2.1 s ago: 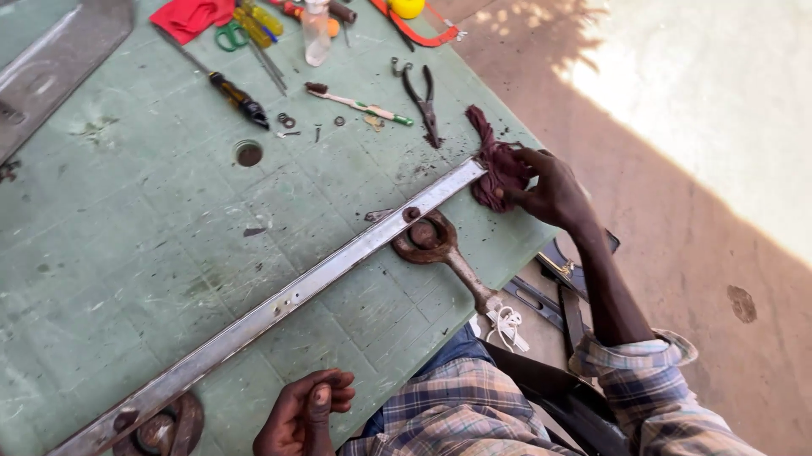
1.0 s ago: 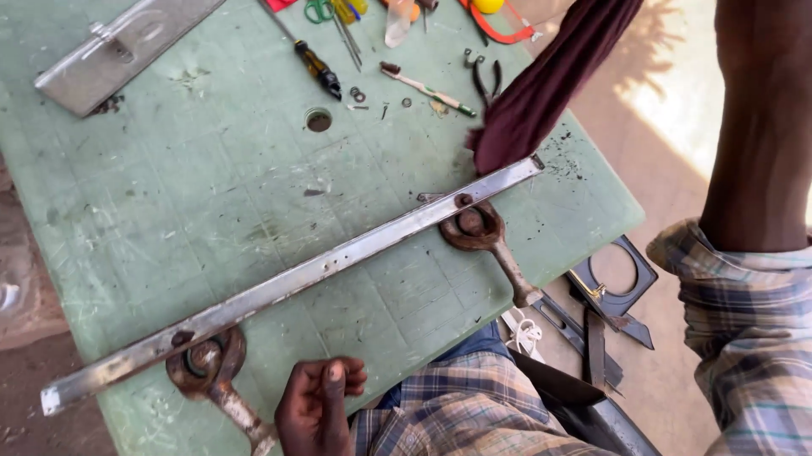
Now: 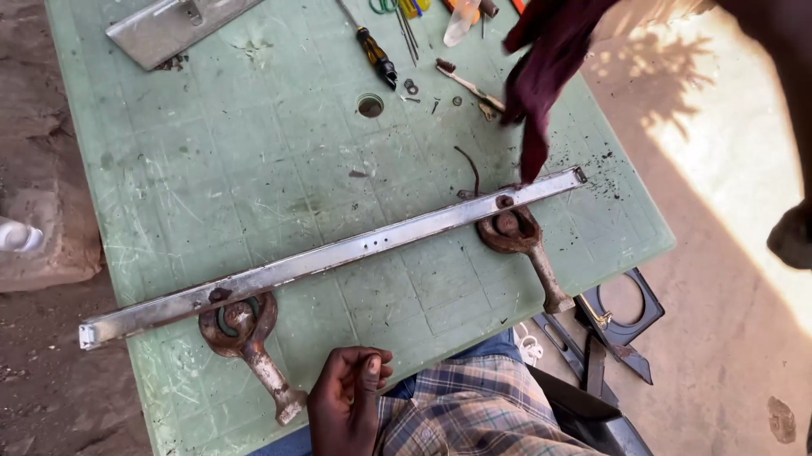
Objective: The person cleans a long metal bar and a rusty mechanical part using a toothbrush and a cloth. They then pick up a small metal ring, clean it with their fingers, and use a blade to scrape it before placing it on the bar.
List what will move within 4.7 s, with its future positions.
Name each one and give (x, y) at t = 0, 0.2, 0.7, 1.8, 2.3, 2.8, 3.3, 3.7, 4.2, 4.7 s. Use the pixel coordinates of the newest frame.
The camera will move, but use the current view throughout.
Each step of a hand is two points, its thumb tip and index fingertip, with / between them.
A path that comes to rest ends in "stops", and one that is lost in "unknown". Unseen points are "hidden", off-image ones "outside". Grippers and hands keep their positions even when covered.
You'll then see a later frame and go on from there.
maroon cloth rag: (546, 70) (467, 222) stops
small broken razor blade: (466, 194) (466, 194) hidden (431, 263) (412, 311) (418, 314) (414, 321) (411, 310) (398, 320) (398, 325)
left hand: (373, 357)/(382, 359) (374, 358)/(383, 363) (380, 349)/(393, 351) (386, 298)/(401, 280) (397, 328)/(414, 333) (405, 329)/(420, 325) (401, 333)/(419, 327) (401, 333)/(416, 326) (387, 333)/(405, 333) (382, 340)/(402, 348)
right hand: (591, 42)/(590, 9) (531, 124)/(530, 100) (481, 190)/(475, 192) (443, 278)/(439, 265) (423, 318)/(428, 311) (430, 323)/(434, 318) (427, 333)/(431, 326) (424, 323)/(429, 318) (410, 333)/(413, 327) (407, 337)/(416, 338)

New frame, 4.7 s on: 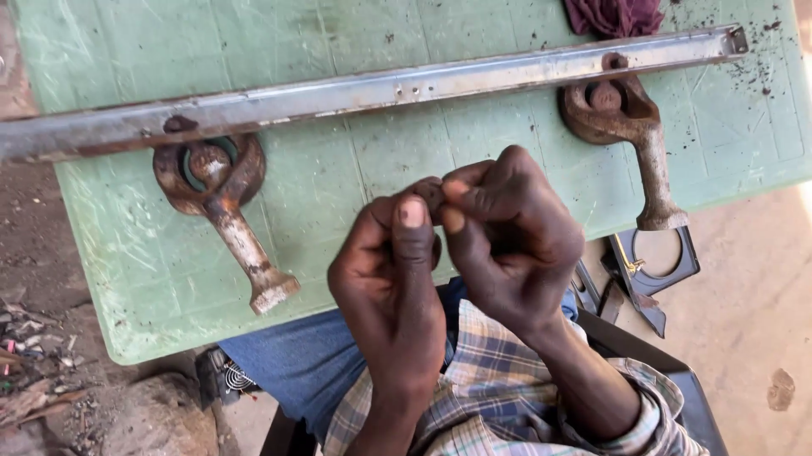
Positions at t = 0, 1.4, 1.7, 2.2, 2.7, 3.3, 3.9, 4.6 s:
small broken razor blade: (434, 195) (444, 180) (448, 181) (456, 182) (449, 193) (454, 184) (459, 150) (437, 156)
left hand: (409, 207)/(435, 230) (418, 195)/(440, 195) (429, 200)/(452, 210) (438, 195)/(453, 214) (417, 193)/(441, 204) (433, 190)/(457, 213) (441, 185)/(462, 203) (423, 183)/(431, 240)
right hand: (451, 210)/(463, 215) (466, 192)/(483, 195) (513, 193)/(532, 196) (474, 193)/(495, 203) (464, 200)/(484, 223) (474, 193)/(485, 195) (478, 168)/(484, 161) (463, 176)/(465, 166)

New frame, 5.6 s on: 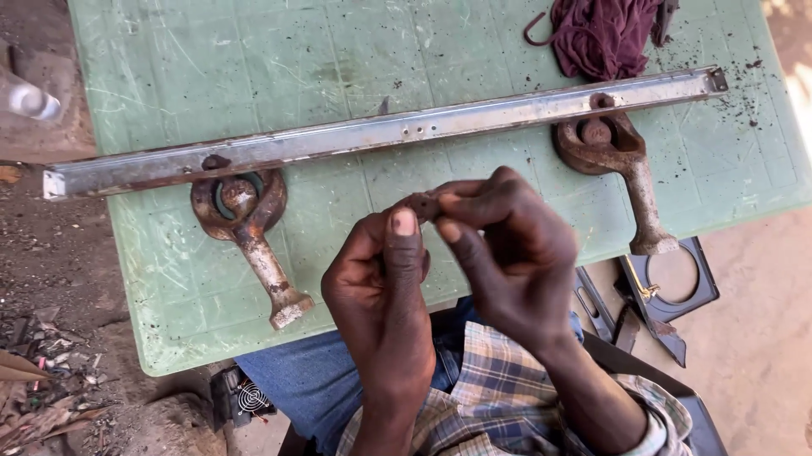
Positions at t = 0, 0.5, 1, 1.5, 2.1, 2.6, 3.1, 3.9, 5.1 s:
small broken razor blade: (425, 206) (413, 212) (445, 194) (423, 200) (436, 197) (430, 185) (415, 209) (466, 132) (436, 191)
small dark metal ring: hidden hidden (401, 207) (419, 219) hidden hidden hidden (415, 224) (424, 208)
left hand: (402, 218)/(429, 236) (387, 219)/(413, 220) (392, 222)/(406, 204) (410, 219)/(436, 234) (416, 214)/(434, 244) (408, 209)/(424, 251) (395, 217)/(415, 238) (400, 234)/(413, 221) (421, 219)/(443, 215)
right hand: (442, 226)/(448, 219) (427, 225)/(441, 239) (461, 209)/(475, 202) (447, 206)/(447, 185) (461, 215)/(459, 201) (450, 208)/(453, 192) (436, 234)/(436, 226) (481, 146)/(483, 136) (452, 210)/(457, 181)

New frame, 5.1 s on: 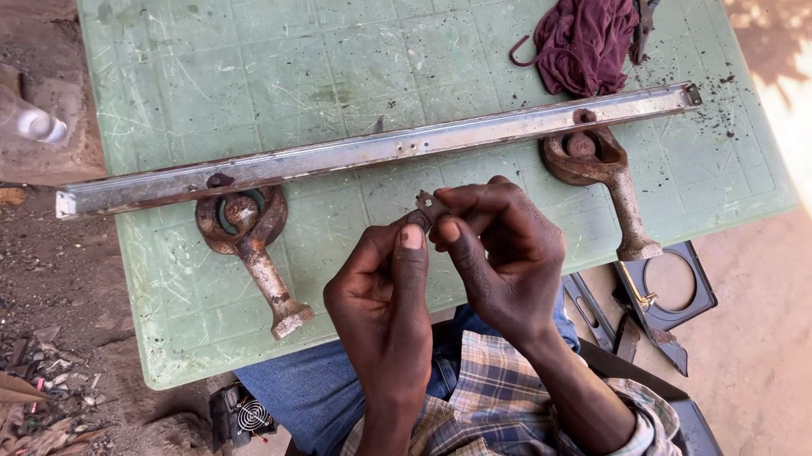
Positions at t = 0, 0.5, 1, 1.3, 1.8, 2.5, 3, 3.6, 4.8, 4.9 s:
small broken razor blade: (429, 205) (444, 209) (436, 201) (426, 215) (416, 223) (445, 220) (441, 221) (444, 217) (436, 207) (424, 225)
small dark metal ring: (417, 222) (435, 230) (430, 222) (428, 224) (426, 226) (422, 229) (426, 235) (431, 237) (429, 228) hidden
left hand: (414, 232)/(435, 228) (435, 241)/(449, 240) (431, 234)/(446, 220) (418, 230)/(434, 223) (401, 232)/(418, 231) (417, 241)/(435, 233) (424, 248)/(440, 231) (428, 251)/(439, 256) (425, 241)/(437, 245) (413, 242)/(425, 236)
right hand: (444, 223)/(447, 196) (464, 227)/(464, 217) (454, 220)/(453, 207) (441, 234)/(447, 231) (434, 238)/(434, 231) (468, 239)/(472, 222) (460, 238)/(464, 225) (462, 236)/(468, 229) (454, 222)/(455, 218) (441, 246)/(447, 242)

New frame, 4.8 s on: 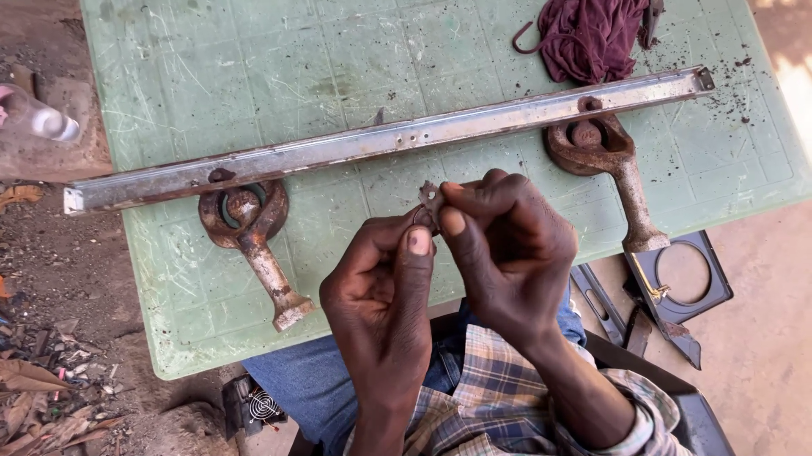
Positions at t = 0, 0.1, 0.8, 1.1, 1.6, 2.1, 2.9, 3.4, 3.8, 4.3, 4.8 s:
small broken razor blade: (431, 199) (419, 217) (406, 219) (404, 217) (406, 215) (433, 216) (440, 222) (431, 223) (442, 225) (436, 222) (433, 220)
small dark metal ring: (424, 220) hidden hidden hidden hidden (405, 233) (393, 229) (419, 241) (430, 244) (430, 241) (426, 239)
left hand: (419, 234)/(433, 237) (408, 234)/(421, 228) (395, 237)/(405, 220) (397, 236)/(410, 224) (400, 237)/(411, 222) (395, 244)/(414, 261) (391, 240)/(399, 224) (416, 257)/(427, 235) (427, 261)/(438, 246) (431, 253)/(438, 244) (429, 251)/(438, 241)
right hand: (449, 213)/(451, 210) (435, 238)/(442, 234) (426, 229)/(434, 233) (426, 222)/(424, 209) (427, 219)/(420, 199) (457, 222)/(452, 203) (461, 236)/(467, 173) (451, 235)/(451, 188) (461, 238)/(454, 200) (457, 232)/(443, 199) (452, 233)/(443, 198)

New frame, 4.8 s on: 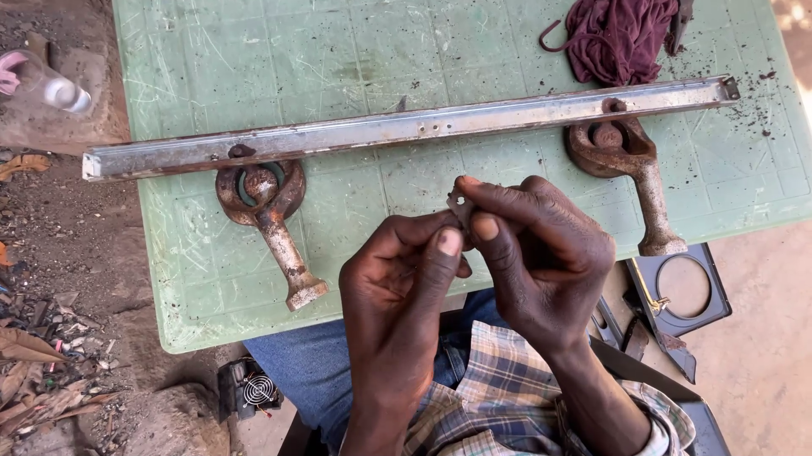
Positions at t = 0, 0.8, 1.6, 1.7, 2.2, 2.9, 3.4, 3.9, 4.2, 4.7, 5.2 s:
small broken razor blade: (461, 205) (464, 212) (448, 216) (452, 210) (451, 203) (466, 211) (458, 221) (460, 221) (465, 206) (475, 196) (465, 222)
left hand: (455, 236)/(462, 228) (451, 230)/(461, 219) (440, 230)/(448, 220) (444, 231)/(450, 225) (446, 229)/(452, 223) (450, 229)/(455, 216) (441, 233)/(440, 223) (444, 232)/(445, 221) (449, 233)/(448, 219) (447, 229)/(448, 215) (438, 222)/(443, 214)
right hand: (481, 218)/(471, 184) (481, 222)/(479, 188) (463, 223)/(453, 199) (468, 212)/(460, 187) (469, 199)/(457, 184) (485, 214)/(474, 188) (474, 225)/(470, 199) (474, 226)/(472, 199) (481, 207)/(478, 185) (489, 198)/(484, 176) (482, 222)/(476, 205)

